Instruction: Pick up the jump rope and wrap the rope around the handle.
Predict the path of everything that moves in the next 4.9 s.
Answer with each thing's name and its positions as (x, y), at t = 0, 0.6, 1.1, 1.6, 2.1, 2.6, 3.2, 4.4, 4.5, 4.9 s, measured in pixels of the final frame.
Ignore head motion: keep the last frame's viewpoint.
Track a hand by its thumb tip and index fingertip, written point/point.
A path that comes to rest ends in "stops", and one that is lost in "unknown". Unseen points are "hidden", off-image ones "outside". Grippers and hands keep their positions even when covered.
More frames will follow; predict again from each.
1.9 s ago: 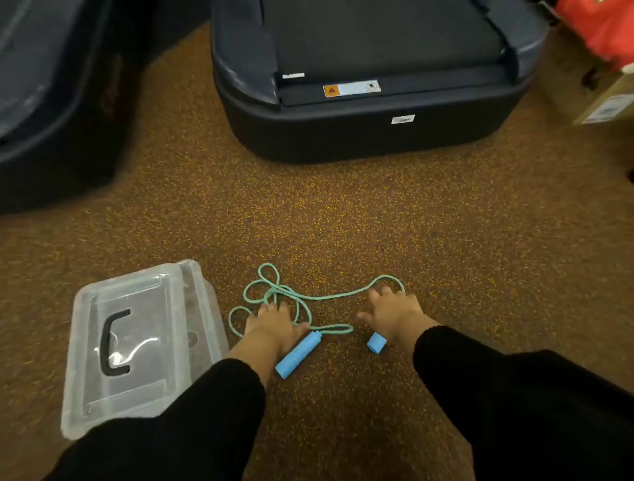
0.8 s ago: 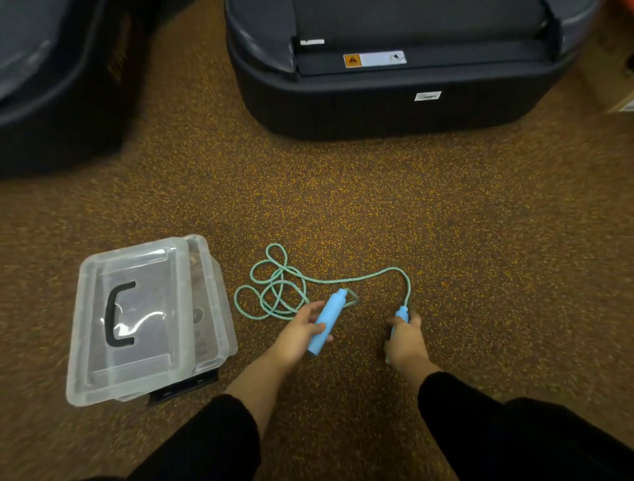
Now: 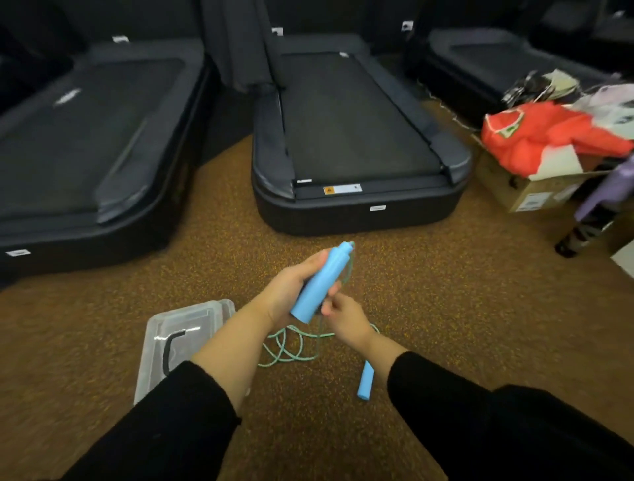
green jump rope with blue handles: (322, 307) (338, 305) (345, 273) (316, 209) (307, 194) (297, 199) (320, 164) (296, 168) (304, 174) (323, 176)
left hand: (331, 254)/(347, 262) (348, 173)/(388, 182) (351, 95)/(375, 75) (316, 91)/(352, 111) (317, 94)/(361, 100) (318, 108)/(351, 143) outside (302, 76)/(346, 73) (314, 89)/(352, 91) (342, 85)/(383, 99)
right hand: (311, 304)/(318, 310) (335, 315)/(323, 333) (325, 290)/(312, 307) (336, 232)/(330, 252) (327, 154)/(346, 165) (310, 51)/(364, 53) (337, 138)/(341, 158) (337, 151)/(348, 162) (346, 127)/(345, 146) outside

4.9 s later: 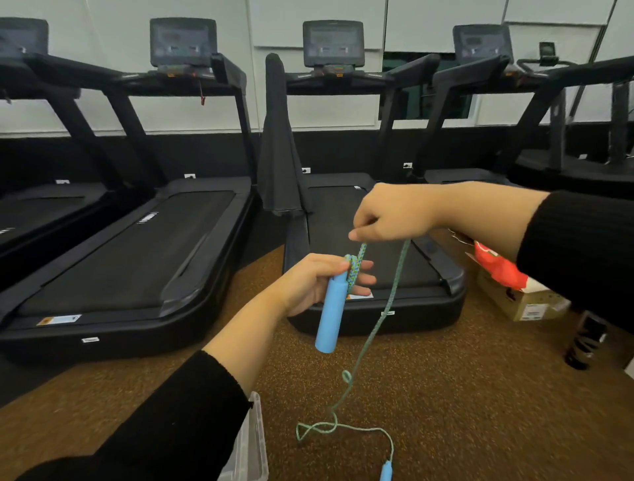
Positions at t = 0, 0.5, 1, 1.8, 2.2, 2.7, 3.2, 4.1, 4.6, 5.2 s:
green jump rope with blue handles: (342, 303) (341, 288) (345, 276) (317, 285) (318, 302) (328, 319) (336, 295) (311, 294) (324, 328) (325, 315)
left hand: (350, 264)/(370, 266) (351, 239)/(382, 241) (335, 224)/(360, 215) (306, 240)/(324, 234) (326, 268)/(341, 263) (337, 285)/(362, 293) (324, 248)/(352, 242) (301, 256)/(322, 248) (335, 301)/(347, 303) (329, 276)/(349, 296)
right hand: (348, 231)/(384, 230) (337, 201)/(376, 216) (341, 278)/(351, 291) (352, 303)/(368, 334) (333, 299)/(350, 317) (332, 252)/(358, 266) (344, 275)/(348, 283) (323, 325)/(336, 339) (333, 300)/(343, 308) (325, 260)/(350, 286)

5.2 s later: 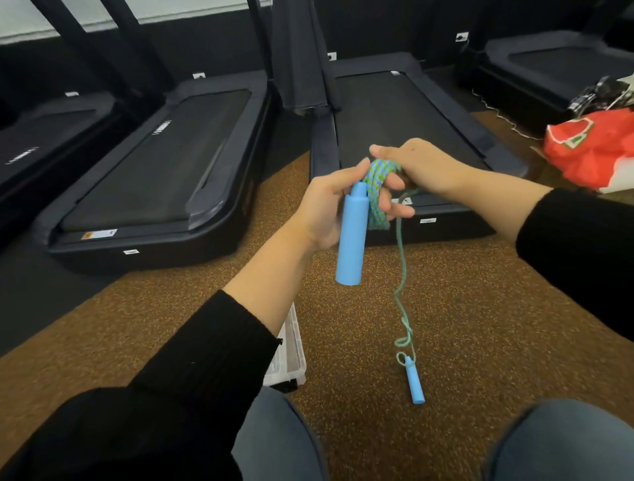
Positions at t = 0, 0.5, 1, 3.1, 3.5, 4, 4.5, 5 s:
green jump rope with blue handles: (365, 220) (350, 218) (333, 226) (354, 227) (355, 235) (342, 265) (355, 259) (338, 223)
left hand: (371, 167)/(400, 193) (347, 160)/(393, 165) (329, 175)/(368, 179) (350, 182)/(380, 173) (351, 196)/(372, 186) (358, 241)/(366, 261) (362, 214)/(396, 226) (306, 176)/(345, 168)
right hand: (363, 146)/(398, 182) (370, 187)/(381, 198) (335, 277)/(351, 291) (355, 239)/(367, 261) (350, 248)/(371, 275) (353, 253)/(381, 270) (362, 167)/(389, 207) (362, 226)/(375, 262)

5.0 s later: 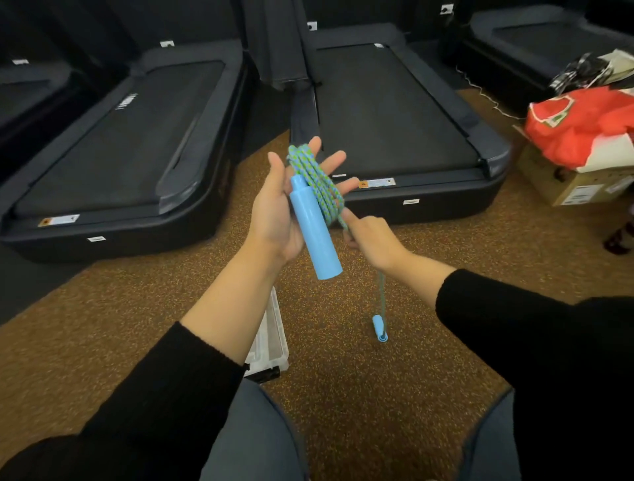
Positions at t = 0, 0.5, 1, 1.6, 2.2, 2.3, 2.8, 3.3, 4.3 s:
green jump rope with blue handles: (316, 205) (307, 221) (323, 251) (345, 268) (334, 227) (333, 231) (344, 288) (352, 285) (342, 250)
left hand: (278, 152)/(323, 143) (271, 171)/(314, 164) (314, 195)/(354, 214) (356, 198)/(415, 239) (338, 186)/(356, 162) (346, 205)/(358, 178) (356, 220)/(377, 255) (356, 217)/(409, 263) (322, 187)/(364, 192)
right hand: (343, 208)/(356, 247) (340, 253)/(369, 279) (339, 227)/(358, 236) (341, 191)/(380, 213) (351, 250)/(371, 294) (356, 260)/(375, 304) (349, 237)/(386, 269) (362, 187)/(396, 223) (345, 257)/(358, 300)

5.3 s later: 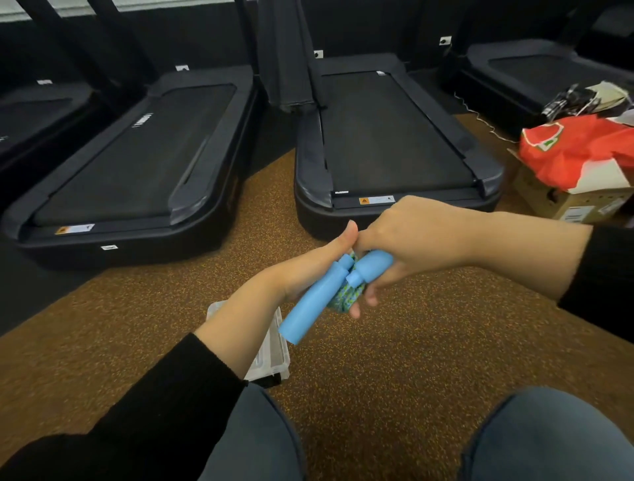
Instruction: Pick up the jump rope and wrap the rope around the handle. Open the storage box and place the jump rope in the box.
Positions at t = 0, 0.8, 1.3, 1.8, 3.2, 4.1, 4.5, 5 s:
green jump rope with blue handles: (342, 288) (343, 280) (350, 267) (341, 265) (344, 276) (328, 294) (328, 306) (338, 315)
left hand: (366, 229)/(386, 286) (361, 274)/(341, 284) (362, 231)/(351, 226) (341, 221)/(343, 214) (355, 255)/(353, 227) (273, 299)/(272, 305) (271, 330)/(266, 329) (294, 347)/(277, 335)
right hand: (363, 290)/(355, 256) (357, 287)/(352, 272) (352, 260)/(349, 241) (328, 254)/(322, 240) (324, 286)/(322, 268) (315, 301)/(317, 291) (315, 314)/(317, 305) (325, 321)/(327, 313)

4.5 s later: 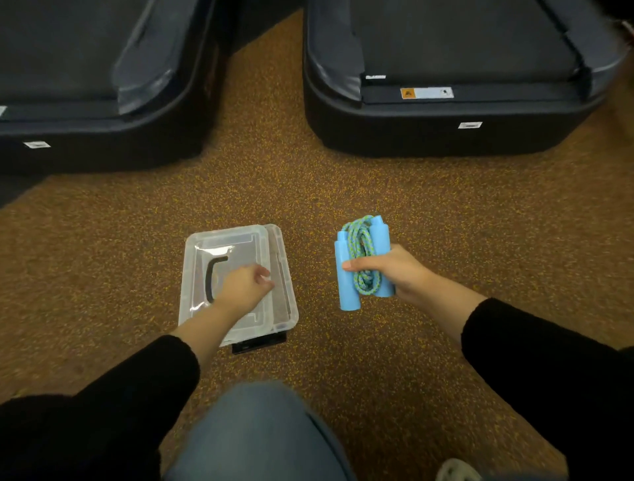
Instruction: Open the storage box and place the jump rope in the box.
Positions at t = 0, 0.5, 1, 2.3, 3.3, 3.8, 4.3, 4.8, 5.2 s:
green jump rope with blue handles: (363, 260) (376, 270) (420, 276) (402, 278) (326, 311) (326, 308) (329, 304) (334, 308) (334, 308)
clear plastic storage box: (252, 288) (252, 285) (324, 305) (338, 312) stops
clear box lid with black handle: (227, 284) (227, 284) (289, 295) (280, 282) (230, 283) (248, 285) (250, 285) (263, 267) (314, 258)
left hand: (274, 280)/(267, 275) (305, 298)/(282, 281) (369, 320)/(350, 298) (255, 258)/(255, 277) (199, 255)/(208, 269) (219, 251)/(226, 270) (218, 250)/(226, 266) (231, 238)/(236, 252) (268, 231)/(268, 242)
right hand: (343, 270)/(346, 257) (356, 279)/(359, 267) (399, 282)/(403, 272) (383, 287)/(386, 276) (313, 315)/(322, 310) (311, 309)/(339, 301) (312, 305)/(354, 278) (336, 283)/(331, 281) (362, 245)/(356, 223)

